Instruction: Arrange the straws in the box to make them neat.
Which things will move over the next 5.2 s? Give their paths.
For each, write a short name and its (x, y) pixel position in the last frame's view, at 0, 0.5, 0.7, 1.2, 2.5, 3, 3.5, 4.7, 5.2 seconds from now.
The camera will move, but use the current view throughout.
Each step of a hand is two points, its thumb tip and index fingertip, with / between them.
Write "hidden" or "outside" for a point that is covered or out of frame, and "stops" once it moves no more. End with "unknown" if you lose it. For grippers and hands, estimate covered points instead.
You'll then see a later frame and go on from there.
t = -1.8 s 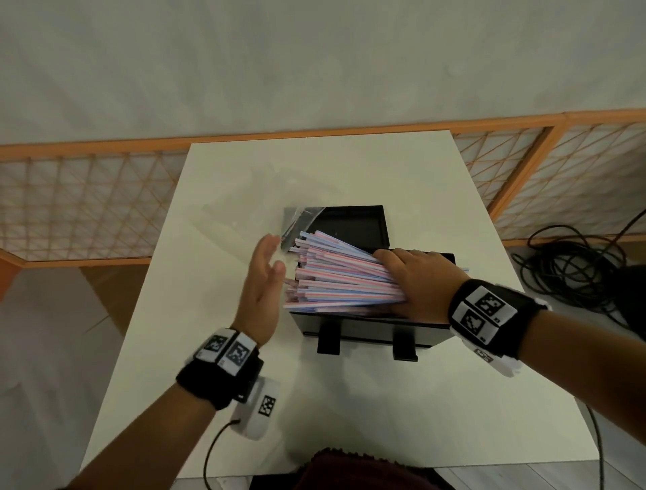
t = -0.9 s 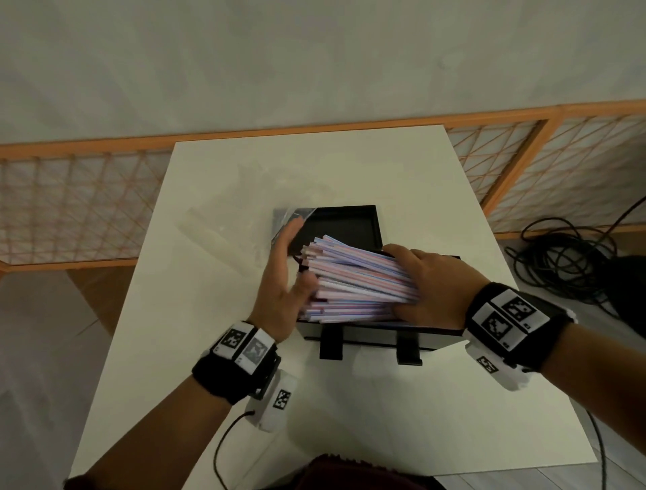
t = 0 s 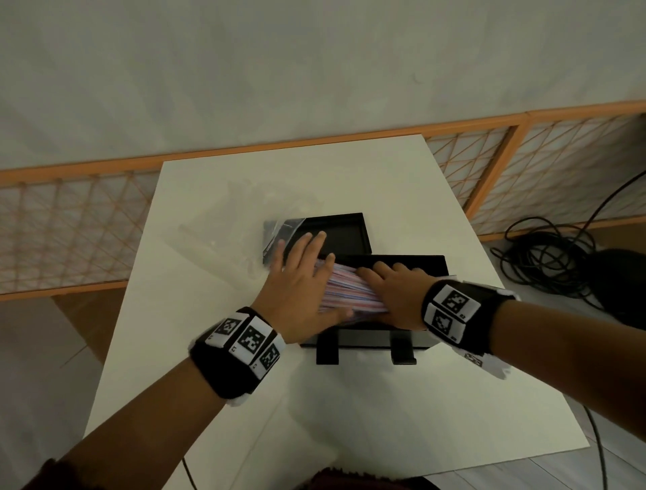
bundle of pink and blue striped straws: (353, 289) (376, 295) (386, 293) (369, 287) (362, 286) (360, 283) (364, 290) (382, 280) (381, 270)
left hand: (357, 310)/(334, 249) (351, 305)/(335, 267) (358, 303)/(341, 264) (363, 305)/(338, 258) (334, 268)/(320, 234) (348, 311)/(346, 247) (345, 316)/(342, 258) (371, 324)/(378, 259) (344, 301)/(365, 246)
right hand: (365, 318)/(354, 266) (388, 283)/(384, 242) (469, 240)/(460, 228) (424, 268)/(407, 258) (380, 315)/(375, 252) (383, 297)/(364, 254) (388, 314)/(373, 256) (389, 315)/(387, 316) (381, 295)/(380, 292)

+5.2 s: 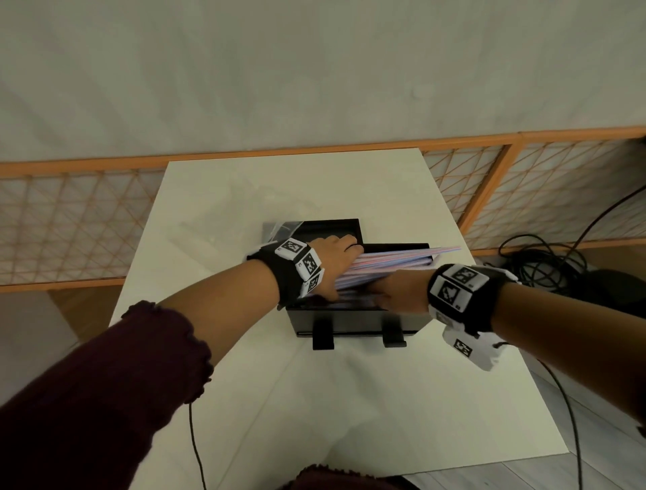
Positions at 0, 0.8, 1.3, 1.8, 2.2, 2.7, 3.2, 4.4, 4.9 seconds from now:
bundle of pink and blue striped straws: (371, 271) (370, 269) (363, 271) (359, 283) (358, 285) (355, 288) (350, 285) stops
left hand: (336, 299)/(358, 248) (335, 294)/(358, 251) (334, 292)/(357, 253) (333, 287)/(354, 269) (331, 286)/(347, 271) (328, 288)/(343, 275) (331, 282)/(337, 270) (318, 280)/(353, 254) (262, 239)/(264, 223)
right hand: (370, 294)/(370, 292) (370, 301)/(371, 296) (374, 303)/(369, 306) (377, 315)/(370, 306) (376, 309)/(353, 291) (382, 312)/(365, 299) (374, 307)/(367, 293) (370, 304)/(359, 290) (435, 264)/(452, 242)

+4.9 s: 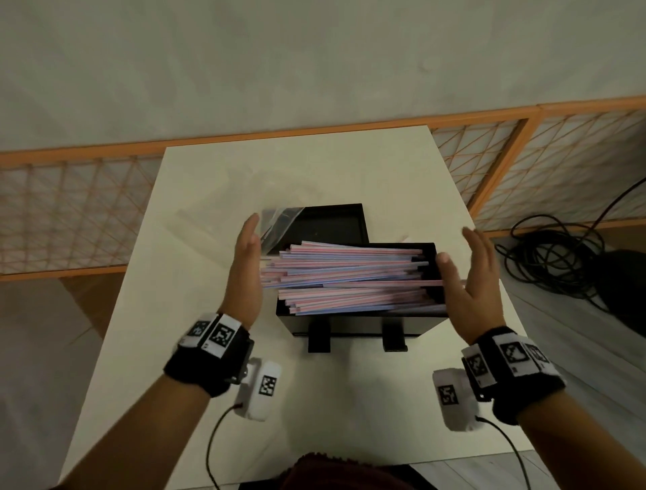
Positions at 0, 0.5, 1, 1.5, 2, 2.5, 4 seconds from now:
bundle of pink and blue striped straws: (349, 279) (357, 275) (349, 276) (346, 278) (350, 278) (351, 291) (336, 294)
black box with two latches: (359, 311) (359, 311) (359, 311) (359, 311) (359, 311) (345, 319) (333, 327)
left hand: (256, 231)/(258, 213) (288, 232)/(297, 223) (327, 308)/(326, 236) (322, 264)/(329, 205) (331, 299)/(334, 230) (319, 326)/(342, 248) (327, 335)/(319, 244)
right hand: (441, 254)/(460, 229) (421, 263)/(433, 232) (367, 295)/(376, 247) (357, 301)/(372, 266) (375, 293)/(370, 244) (441, 232)/(430, 228) (362, 329)/(342, 269)

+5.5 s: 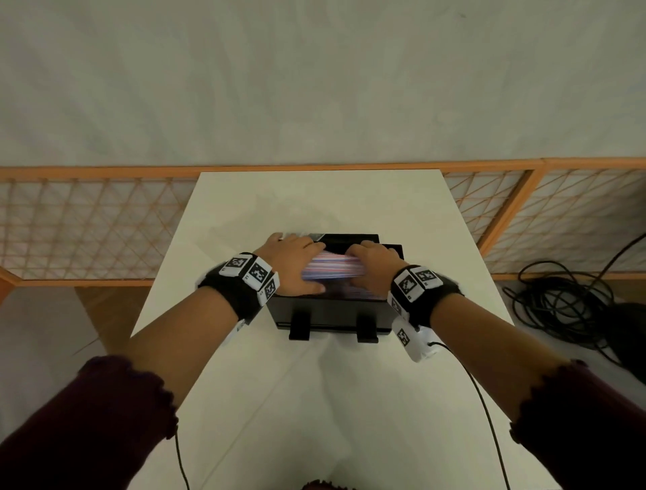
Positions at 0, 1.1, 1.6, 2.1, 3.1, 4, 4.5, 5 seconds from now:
bundle of pink and blue striped straws: (332, 267) (344, 275) (340, 273) (339, 272) (352, 272) (340, 277) (337, 277) (332, 276)
left hand: (326, 288)/(324, 242) (298, 286)/(315, 247) (297, 284)/(315, 246) (298, 284)/(315, 246) (305, 291)/(321, 249) (315, 268)/(324, 253) (325, 288)/(314, 259) (326, 273)/(299, 254)
right hand: (347, 282)/(347, 255) (373, 292)/(380, 290) (360, 298)/(367, 294) (365, 295)/(363, 303) (373, 296)/(372, 260) (351, 267)/(363, 237) (353, 292)/(359, 260) (337, 291)/(352, 260)

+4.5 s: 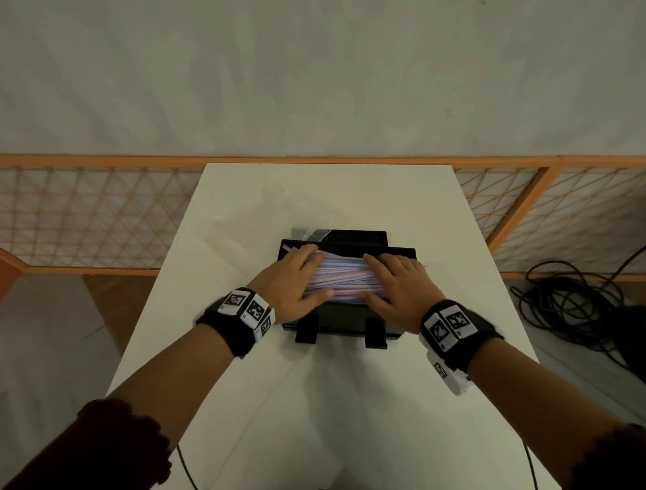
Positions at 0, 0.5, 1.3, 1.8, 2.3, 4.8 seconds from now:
bundle of pink and blue striped straws: (344, 276) (339, 274) (333, 271) (333, 269) (328, 271) hidden
left hand: (332, 288)/(320, 256) (333, 272)/(305, 251) (298, 255)/(287, 272) (300, 264)/(288, 241) (294, 240)/(292, 249) unknown
right hand: (360, 292)/(366, 258) (343, 290)/(360, 258) (342, 289)/(353, 257) (339, 292)/(347, 256) (332, 286)/(342, 249) unknown

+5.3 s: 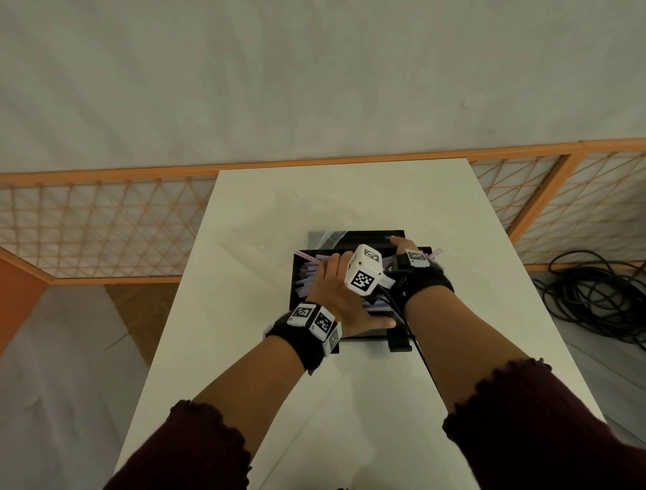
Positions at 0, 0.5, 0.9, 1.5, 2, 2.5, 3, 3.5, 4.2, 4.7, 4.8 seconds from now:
bundle of pink and blue striped straws: (341, 275) (350, 271) (355, 266) (374, 246) (375, 250) (381, 264) (370, 279) (357, 282) (363, 276) stops
left hand: (393, 319)/(372, 261) (397, 307)/(358, 263) (393, 300)/(355, 257) (367, 276)/(351, 238) (365, 280)/(351, 240) (378, 283)/(362, 247) (370, 282)/(347, 237) (370, 304)/(336, 251) (358, 287)/(340, 248) (363, 315)/(339, 252) (365, 313)/(340, 259)
right hand: (389, 229)/(398, 252) (387, 230)/(385, 253) (386, 227)/(385, 248) (383, 220)/(397, 238) (465, 194)/(411, 216) (435, 245)/(425, 244) (387, 265)/(397, 218) (381, 300)/(367, 270) (386, 274)/(371, 241) (378, 332)/(378, 281) (370, 330)/(374, 288)

